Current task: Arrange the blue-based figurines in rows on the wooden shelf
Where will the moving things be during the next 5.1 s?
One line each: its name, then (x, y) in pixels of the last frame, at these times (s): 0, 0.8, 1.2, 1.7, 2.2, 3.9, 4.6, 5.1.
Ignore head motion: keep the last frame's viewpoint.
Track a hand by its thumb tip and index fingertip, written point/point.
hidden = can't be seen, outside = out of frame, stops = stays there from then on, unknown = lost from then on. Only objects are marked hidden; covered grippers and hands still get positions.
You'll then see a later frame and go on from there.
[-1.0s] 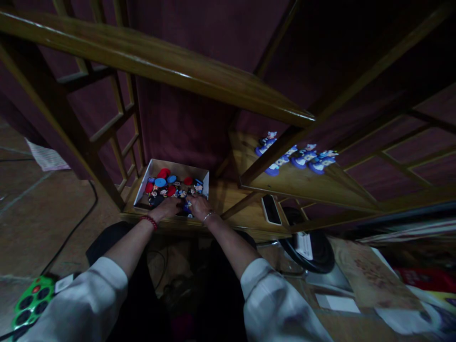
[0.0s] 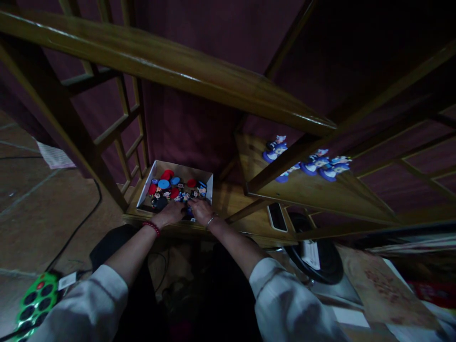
light blue round base: (175, 181) (175, 181) (175, 181) (175, 181) (175, 181) (183, 183) (183, 198) (182, 208)
left hand: (184, 213)/(185, 213) (185, 213)/(187, 207) (184, 212)/(187, 208) (183, 210)/(186, 209) (180, 207)/(183, 205) (179, 203)/(183, 204) unknown
right hand: (194, 209)/(188, 207) (194, 209)/(189, 201) (198, 205)/(194, 199) (195, 202)/(193, 193) (191, 196)/(187, 192) (188, 180)/(185, 182) (190, 193)/(189, 194) (186, 198)/(182, 191)

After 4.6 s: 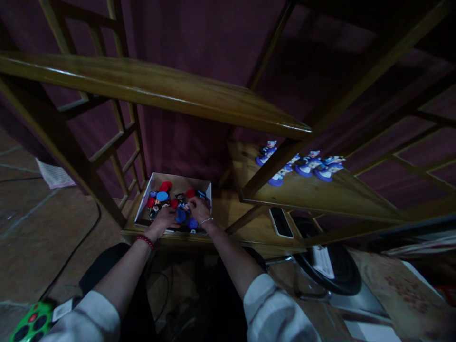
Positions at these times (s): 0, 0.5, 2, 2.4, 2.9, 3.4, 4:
light blue round base: (181, 209) (181, 220) (189, 207) (184, 207) (177, 209) (179, 208) hidden
right hand: (189, 204)/(187, 204) (185, 209)/(181, 202) (196, 200)/(197, 197) (192, 202)/(195, 198) (189, 206)/(189, 201) (190, 207)/(192, 200) (196, 206)/(193, 198)

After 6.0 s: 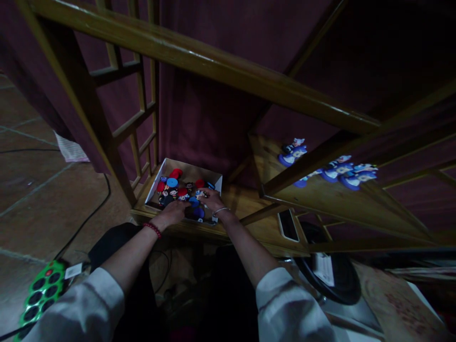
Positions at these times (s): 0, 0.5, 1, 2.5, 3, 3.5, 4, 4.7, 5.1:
light blue round base: hidden hidden hidden hidden hidden hidden hidden (190, 198) (190, 213)
blue and white cartoon figurine: (201, 195) (196, 198) (196, 197) (193, 200) (192, 201) (193, 199) (193, 197) (195, 194) (190, 204)
left hand: (183, 210)/(192, 206) (182, 213)/(193, 210) (183, 213)/(193, 210) (184, 212)/(192, 211) (184, 212)/(191, 212) (184, 212)/(194, 211) (187, 206)/(192, 203) (197, 201)/(195, 194) (188, 211)/(185, 204)
right hand: (198, 198)/(197, 190) (197, 200)/(191, 195) (196, 199)/(191, 195) (195, 202)/(190, 200) (193, 202)/(189, 201) (194, 200)/(190, 198) (197, 201)/(190, 199) (195, 198)/(195, 191) (194, 217)/(193, 201)

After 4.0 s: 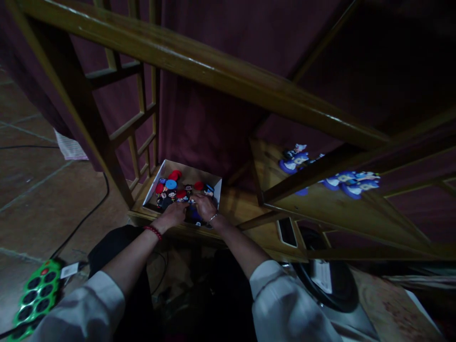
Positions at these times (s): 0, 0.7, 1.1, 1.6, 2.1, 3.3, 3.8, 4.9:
light blue round base: hidden (188, 203) (187, 219) (246, 271) (404, 327) outside (427, 220) (411, 209)
blue and white cartoon figurine: (192, 200) (193, 199) (187, 211) (251, 265) (423, 323) outside (440, 216) (422, 204)
left hand: (185, 209)/(190, 206) (195, 206)/(194, 198) (185, 217)/(183, 210) (263, 292)/(235, 247) (400, 329)/(356, 278) (449, 260)/outside (433, 237)/(437, 231) (428, 241)/(423, 225)
right hand: (195, 204)/(188, 201) (194, 202)/(193, 195) (191, 223)/(191, 206) (255, 284)/(252, 245) outside/(407, 307) outside/(448, 233) (403, 221)/(406, 209) (391, 210)/(390, 202)

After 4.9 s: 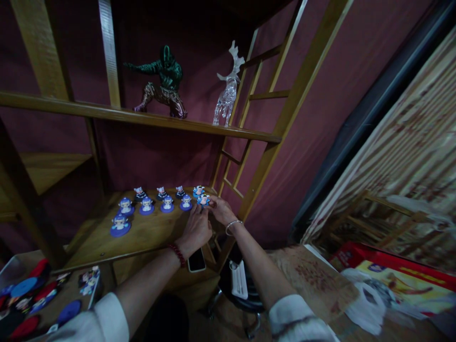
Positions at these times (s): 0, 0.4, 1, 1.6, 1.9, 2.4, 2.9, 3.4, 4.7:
left hand: (207, 222)/(210, 211) (207, 221)/(211, 211) (205, 221)/(209, 211) (205, 221)/(209, 213) (205, 222)/(208, 213) (205, 222)/(210, 215) (204, 223)/(208, 213) (199, 237)/(210, 232) (46, 337)/(67, 318)

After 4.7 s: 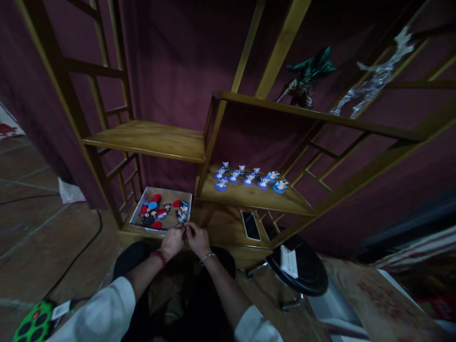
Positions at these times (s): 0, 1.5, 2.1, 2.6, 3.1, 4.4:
purple round base: (174, 228) (174, 228) (171, 219) (171, 217) (171, 215) (154, 215)
right hand: (189, 228)/(183, 225) (176, 222)/(174, 217) (172, 220)/(172, 215) (170, 218)/(170, 217) (169, 215)/(170, 216) unknown

